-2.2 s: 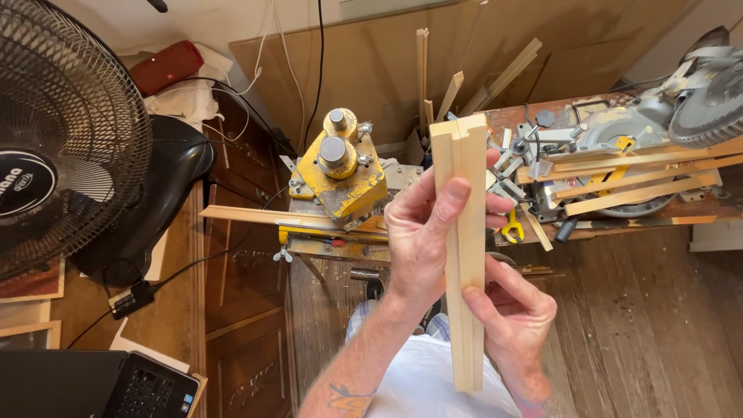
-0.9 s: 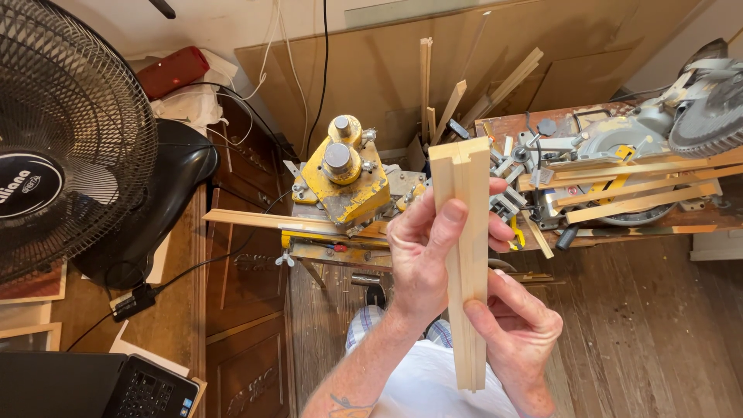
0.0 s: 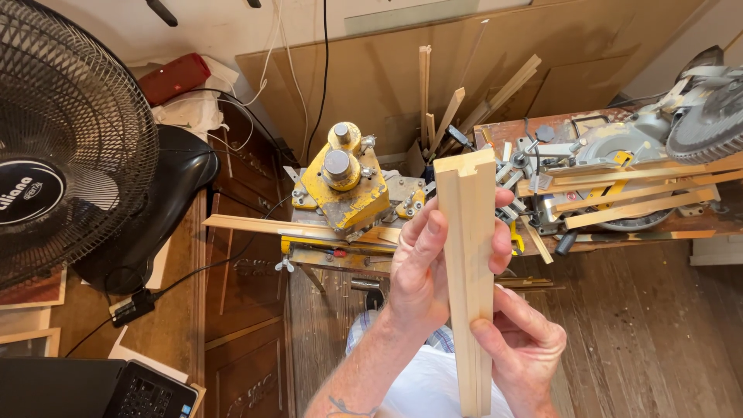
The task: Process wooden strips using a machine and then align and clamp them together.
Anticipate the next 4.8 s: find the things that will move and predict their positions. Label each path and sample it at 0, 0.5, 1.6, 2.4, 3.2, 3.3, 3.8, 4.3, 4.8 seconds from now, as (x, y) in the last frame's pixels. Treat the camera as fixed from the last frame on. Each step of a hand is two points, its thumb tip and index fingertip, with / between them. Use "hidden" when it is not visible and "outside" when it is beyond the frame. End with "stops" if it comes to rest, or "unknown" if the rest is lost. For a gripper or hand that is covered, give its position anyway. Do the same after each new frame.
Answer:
pair of light wooden strips: (470, 284) (468, 286) (449, 288) (439, 286) (438, 284) (437, 283) stops
left hand: (437, 219)/(472, 211) (436, 220)/(473, 212) (423, 245)/(466, 223) (407, 237)/(470, 215) (398, 218)/(455, 201) (397, 215)/(449, 199) (397, 207)/(447, 191) (399, 194)/(451, 182) (404, 186)/(451, 175)
right hand: (476, 327)/(489, 290) (473, 327)/(487, 290) (457, 305)/(469, 281) (443, 318)/(465, 297) (447, 312)/(463, 296) (447, 310)/(463, 294) (448, 304)/(464, 288) (442, 290)/(456, 274) (443, 280)/(455, 264)

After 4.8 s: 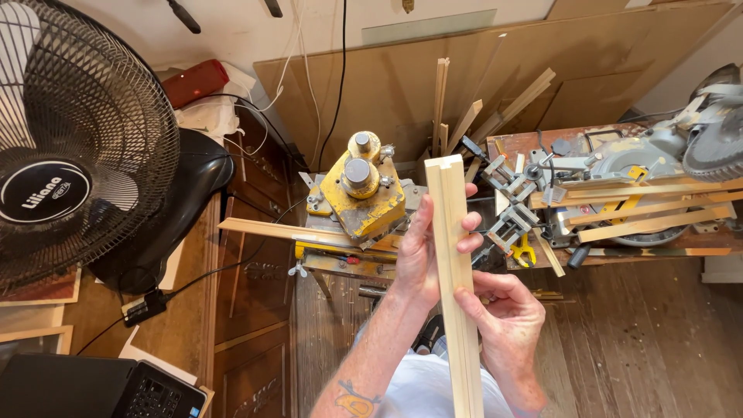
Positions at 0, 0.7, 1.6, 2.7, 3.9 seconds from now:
pair of light wooden strips: (456, 289) (460, 285) (460, 288) (432, 282) (414, 274)
left hand: (425, 197)/(471, 188) (439, 209)/(471, 198) (439, 219)/(454, 203) (439, 222)/(451, 205) (464, 242)/(441, 209)
right hand: (460, 291)/(472, 276) (462, 298)/(476, 287) (461, 301)/(475, 290) (458, 217)/(473, 180) (473, 207)/(499, 182)

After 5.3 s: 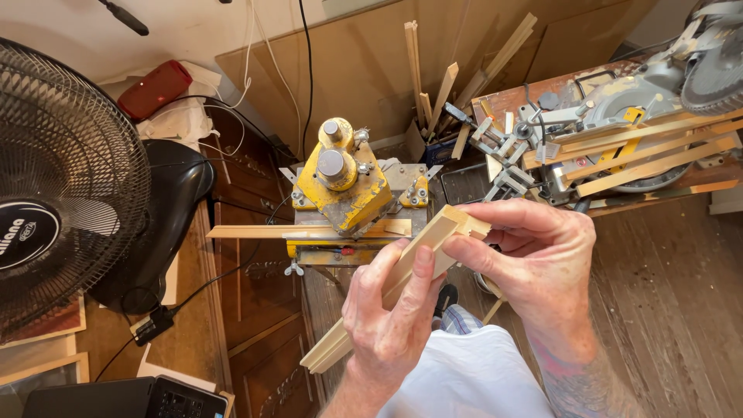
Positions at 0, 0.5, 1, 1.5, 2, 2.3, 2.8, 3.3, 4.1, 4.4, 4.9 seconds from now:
pair of light wooden strips: (391, 293) (384, 296) (386, 299) (383, 303) (381, 302) (356, 293) (394, 298) (384, 296) (368, 292) (372, 280) (371, 275)
yellow spring clamp: (523, 218) (523, 218) (523, 218) (523, 218) (523, 218) (523, 218) (516, 218) (523, 290) (542, 198) (530, 174) (500, 174)
left hand: (439, 271)/(425, 254) (436, 275)/(425, 248) (438, 279)/(427, 250) (439, 280)/(430, 254) (436, 276)/(423, 252) (392, 263)/(380, 241) (429, 282)/(425, 256) (436, 270)/(430, 239) (425, 258)/(417, 231) (426, 245)/(421, 221) (424, 242)/(423, 219)
right hand: (445, 244)/(462, 211) (441, 238)/(469, 197) (454, 246)/(477, 223) (464, 247)/(481, 223) (459, 243)/(469, 225) (471, 255)/(472, 259) (499, 220)/(520, 203) (521, 284)/(517, 268) (560, 175)/(548, 142) (618, 125)/(561, 115) (571, 108)/(520, 109)

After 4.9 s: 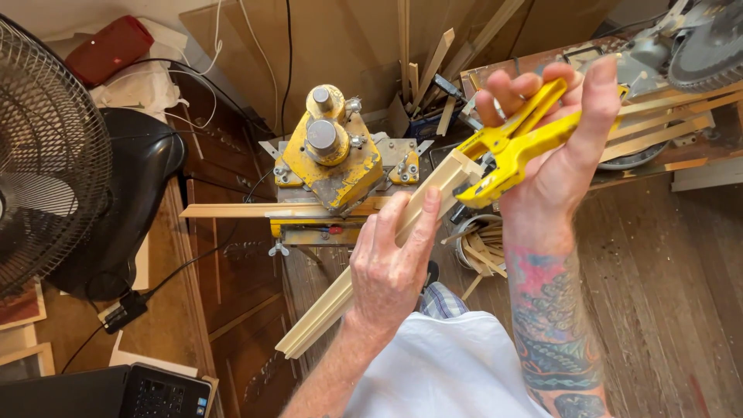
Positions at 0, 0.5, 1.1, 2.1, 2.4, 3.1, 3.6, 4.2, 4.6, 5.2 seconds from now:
pair of light wooden strips: (377, 255) (379, 254) (384, 243) (455, 214) (452, 226) (450, 224) (443, 267) (444, 240) (449, 261) (472, 282)
yellow spring clamp: (515, 146) (512, 150) (512, 139) (566, 134) (565, 146) (549, 131) (484, 121) (409, 143) (417, 190) (420, 231)
left hand: (432, 219)/(435, 194) (426, 219)/(440, 193) (436, 217)/(434, 192) (457, 229)/(447, 192) (456, 238)/(446, 206) (445, 217)/(433, 168) (432, 176)/(443, 140) (403, 199)/(392, 170) (413, 256)/(407, 174) (414, 293)/(407, 207)
right hand: (610, 70)/(550, 72) (610, 81)/(541, 70) (649, 166)/(547, 53) (463, 212)/(496, 191) (458, 222)/(498, 186) (461, 221)/(486, 201) (454, 226)/(463, 183) (412, 240)/(455, 177) (419, 266)/(461, 202) (428, 289)/(463, 217)

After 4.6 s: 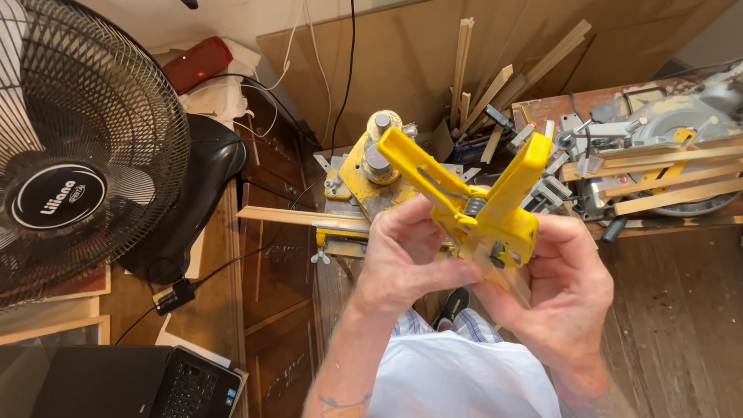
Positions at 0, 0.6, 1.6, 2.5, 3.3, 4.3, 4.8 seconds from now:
pair of light wooden strips: (506, 282) (529, 305) (544, 282) (551, 285) (553, 281) (443, 244) (427, 237)
yellow spring clamp: (478, 211) (480, 250) (469, 225) (474, 228) (474, 223) (245, 163) (212, 130)
left hand: (476, 272)/(474, 195) (474, 306)/(474, 226) (491, 276)/(493, 250) (473, 290)/(495, 257) (465, 282)/(492, 252) (315, 224)/(329, 174) (221, 191)/(233, 138)
right hand: (473, 284)/(520, 227) (481, 307)/(521, 242) (483, 288)/(518, 234) (484, 292)/(520, 239) (485, 292)/(520, 236) (524, 313)/(541, 258) (570, 327)/(599, 282)

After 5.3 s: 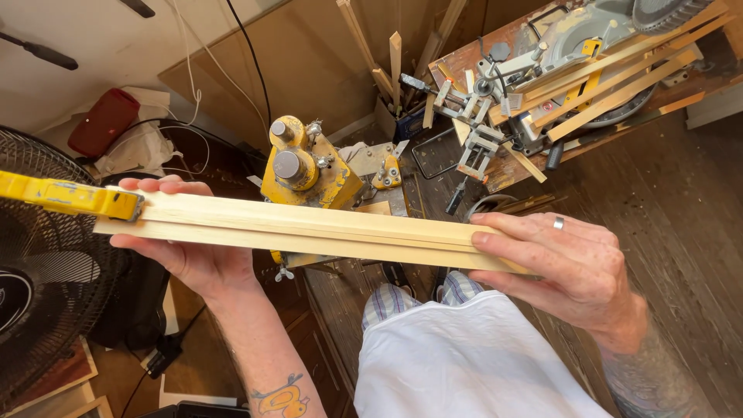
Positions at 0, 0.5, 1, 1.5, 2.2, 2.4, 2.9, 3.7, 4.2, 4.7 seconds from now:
pair of light wooden strips: (325, 232) (319, 230) (316, 230) (311, 232) (324, 221) (314, 213) (283, 218) (280, 215) (299, 212) (291, 199)
yellow spring clamp: (52, 195) (53, 188) (55, 195) (52, 199) (75, 189) (54, 174) (14, 183) (59, 186) (180, 176) (161, 208)
left hand: (120, 242)/(125, 186) (120, 236)/(128, 183) (120, 238)/(140, 194) (114, 243)/(134, 195) (128, 225)/(158, 189) (212, 226)/(221, 180) (394, 236)/(378, 206) (325, 230)/(321, 200) (294, 219)/(312, 193) (287, 201)/(302, 184)
right hand: (475, 274)/(479, 237) (473, 277)/(474, 240) (495, 251)/(473, 230) (470, 271)/(476, 234) (456, 252)/(452, 221) (449, 248)/(446, 218) (427, 251)/(425, 216) (448, 254)/(452, 215) (428, 237)/(432, 222) (411, 196)/(410, 175)

